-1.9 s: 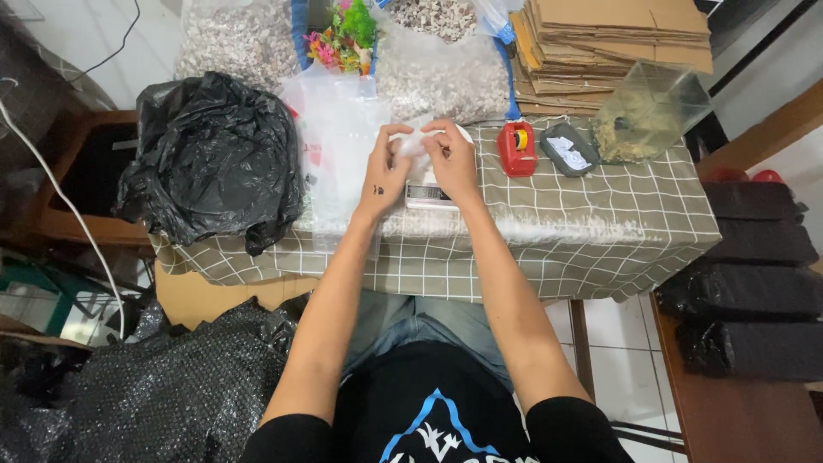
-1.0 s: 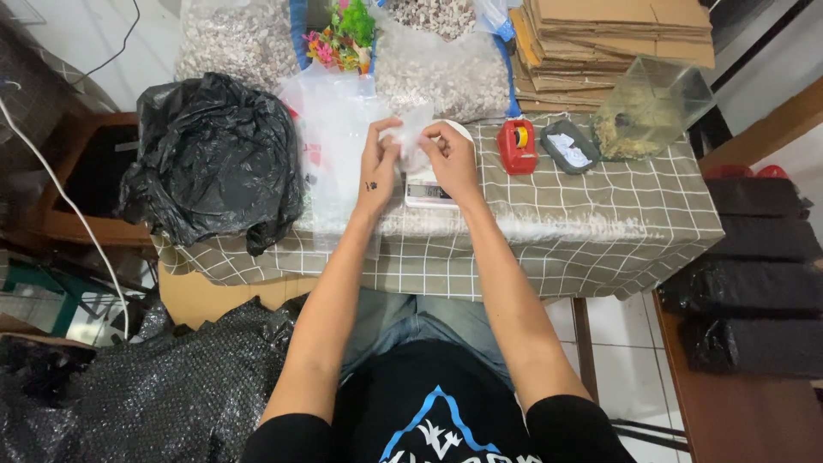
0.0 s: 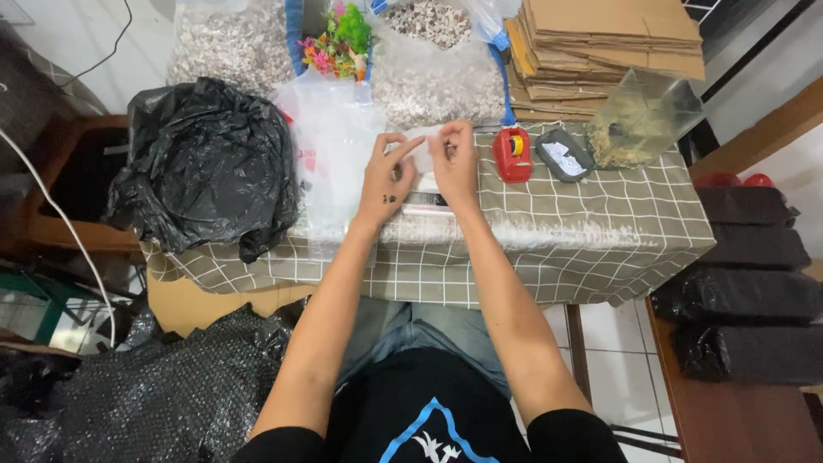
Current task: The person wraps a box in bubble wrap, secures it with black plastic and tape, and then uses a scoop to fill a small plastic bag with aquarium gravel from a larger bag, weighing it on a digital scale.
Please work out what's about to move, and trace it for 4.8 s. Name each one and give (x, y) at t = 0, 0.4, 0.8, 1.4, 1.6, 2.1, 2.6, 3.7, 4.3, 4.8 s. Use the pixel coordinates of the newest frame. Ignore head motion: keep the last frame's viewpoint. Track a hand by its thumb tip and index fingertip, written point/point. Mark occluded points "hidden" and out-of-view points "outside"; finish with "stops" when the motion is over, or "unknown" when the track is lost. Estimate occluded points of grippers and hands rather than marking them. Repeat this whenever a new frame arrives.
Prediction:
small clear plastic bag: (420, 150) (419, 152) (417, 138) (423, 130) (422, 118) (430, 111) (403, 4) (396, 4) outside (404, 7)
pale pink plastic scoop: hidden hidden hidden hidden hidden outside outside (464, 15) (459, 38) (455, 43)
left hand: (410, 161)/(423, 141) (406, 161)/(418, 157) (410, 159)/(417, 138) (411, 145)/(413, 126) (422, 135)/(421, 121) (414, 112)/(427, 102) (387, 11)/outside (398, 1)/outside (416, 11)/outside outside
right hand: (433, 137)/(442, 131) (435, 144)/(425, 148) (420, 156)/(427, 138) (429, 148)/(421, 134) (428, 145)/(430, 125) (434, 117)/(438, 105) outside outside outside/(475, 5) (473, 5)/(474, 14)

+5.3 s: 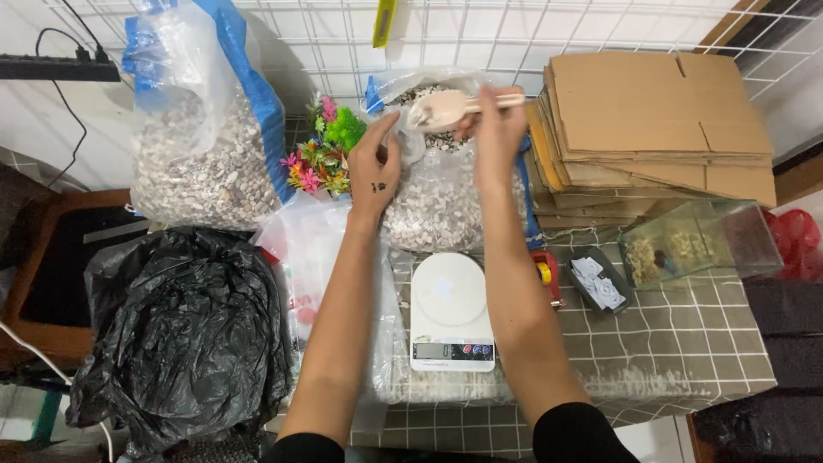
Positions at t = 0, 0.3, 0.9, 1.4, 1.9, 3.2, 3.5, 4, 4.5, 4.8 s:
pale pink plastic scoop: (450, 108) (420, 121) (450, 123) (460, 107) (420, 106) (458, 122) (452, 133) (462, 124) (485, 114) (498, 104)
left hand: (391, 135)/(400, 112) (390, 131)/(396, 110) (385, 132)/(394, 110) (384, 127)/(395, 106) (385, 123)/(395, 107) (383, 126)/(392, 107) (383, 128)/(394, 111) (385, 127)/(394, 105) (384, 121)/(389, 99) (383, 122)/(388, 99)
right hand: (483, 89)/(483, 91) (420, 106)/(426, 110) (470, 109)/(471, 116) (494, 88)/(496, 99) (419, 107)/(427, 105) (475, 106)/(481, 114) (457, 134)/(464, 137) (464, 116)/(484, 126) (501, 106)/(517, 119) (511, 99)/(523, 112)

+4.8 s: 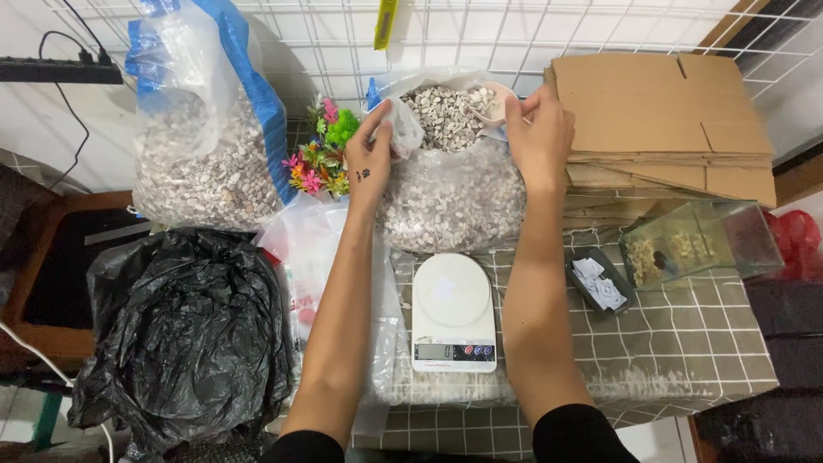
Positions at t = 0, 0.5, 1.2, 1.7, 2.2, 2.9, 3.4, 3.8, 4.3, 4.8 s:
small clear plastic bag: (403, 129) (403, 133) (399, 130) (388, 130) (385, 129) (394, 133) stops
pale pink plastic scoop: (496, 105) (425, 121) (409, 103) (425, 134) (455, 134) (450, 114) (420, 120) (420, 94) (464, 111) (458, 129)
left hand: (381, 123)/(387, 100) (390, 122)/(392, 99) (379, 123)/(384, 97) (368, 124)/(370, 97) (370, 121)/(371, 97) (377, 124)/(380, 103) stops
right hand: (510, 100)/(521, 114) (437, 114)/(458, 126) (412, 123)/(431, 118) (431, 140)/(441, 132) (464, 138)/(474, 139) (462, 111)/(467, 125) (428, 115)/(442, 124) (434, 114)/(436, 100) (466, 127)/(475, 128) (470, 131)/(467, 142)

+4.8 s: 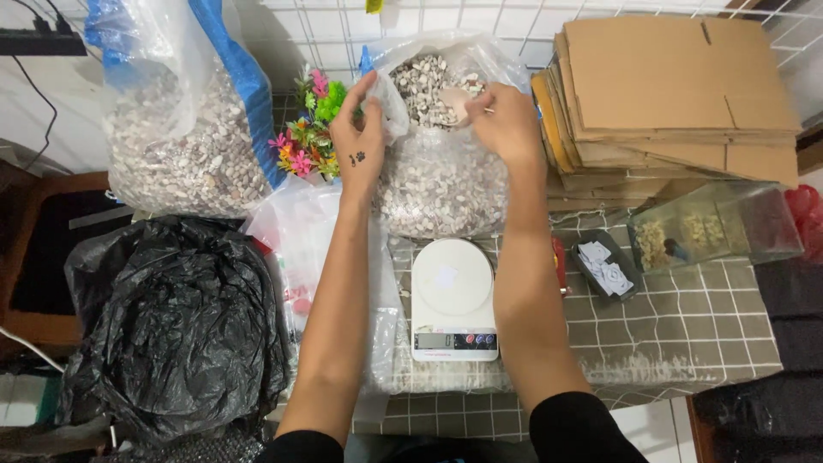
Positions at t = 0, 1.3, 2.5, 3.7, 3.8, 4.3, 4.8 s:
small clear plastic bag: (391, 109) (399, 112) (397, 116) (394, 114) (396, 112) (373, 127) (372, 128)
pale pink plastic scoop: (459, 104) (414, 81) (460, 99) (406, 81) (415, 67) (405, 87) (457, 92)
left hand: (372, 100)/(376, 71) (376, 101)/(384, 72) (374, 99)/(384, 77) (371, 95)/(376, 68) (372, 94)/(374, 67) (336, 92)/(338, 82) (334, 91)/(341, 83)
right hand: (472, 107)/(469, 119) (420, 88)/(433, 87) (479, 93)/(481, 107) (408, 94)/(429, 92) (418, 82)/(432, 72) (425, 106)/(411, 91) (484, 100)/(473, 87)

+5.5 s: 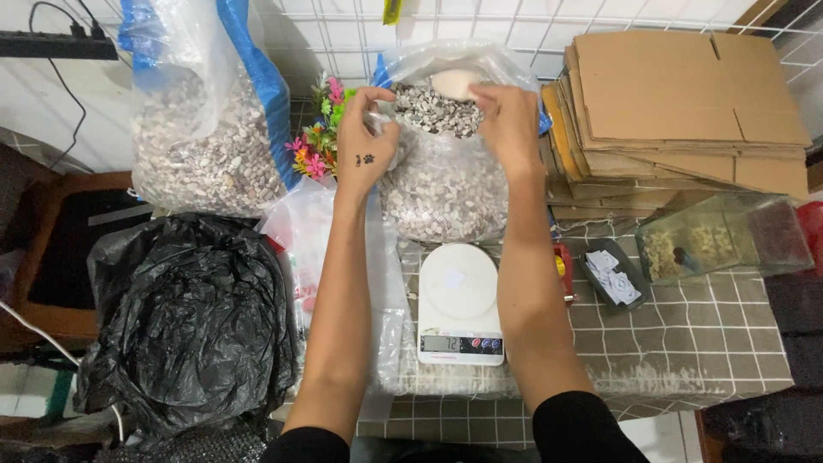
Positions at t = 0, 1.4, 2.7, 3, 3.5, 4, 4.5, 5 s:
small clear plastic bag: (386, 131) (418, 129) (414, 124) (414, 128) (408, 125) (413, 104) (411, 109) (406, 116)
pale pink plastic scoop: (455, 85) (480, 106) (430, 100) (425, 91) (483, 91) (459, 109) (482, 83) (441, 110)
left hand: (386, 126)/(393, 102) (397, 121)/(417, 123) (402, 119)/(417, 87) (397, 116)/(405, 83) (394, 107)/(404, 88) (430, 144)/(446, 117) (426, 141)/(435, 124) (413, 148)/(423, 143)
right hand: (480, 110)/(474, 87) (520, 98)/(510, 107) (438, 91)/(452, 91) (431, 94)/(443, 94) (485, 79)/(511, 68) (462, 79)/(469, 84) (473, 72)/(473, 84) (454, 77)/(453, 68)

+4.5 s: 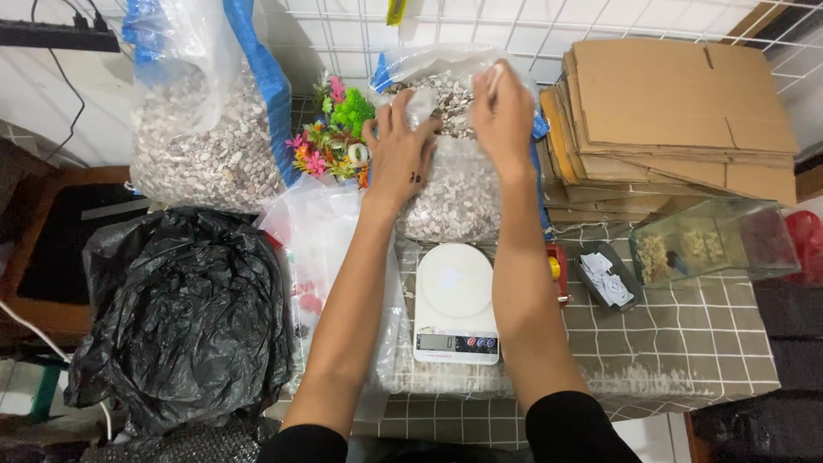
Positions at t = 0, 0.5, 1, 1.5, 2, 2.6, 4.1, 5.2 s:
small clear plastic bag: (415, 111) (410, 118) (405, 114) (404, 110) (404, 110) (396, 122) (414, 127) (407, 127)
pale pink plastic scoop: (486, 87) (445, 113) (463, 114) (452, 119) (443, 122) (461, 121) (459, 96) (476, 116)
left hand: (429, 143)/(438, 127) (416, 150)/(426, 145) (409, 139)/(425, 145) (425, 140)/(430, 138) (423, 143)/(424, 141) (384, 102)/(381, 86) (405, 108)/(414, 77) (384, 106)/(402, 99)
right hand: (478, 77)/(477, 88) (459, 81)/(458, 71) (464, 79)/(465, 83) (486, 85)/(497, 95) (472, 93)/(480, 99) (500, 89)/(510, 78) (517, 64)/(519, 53) (514, 85)/(516, 82)

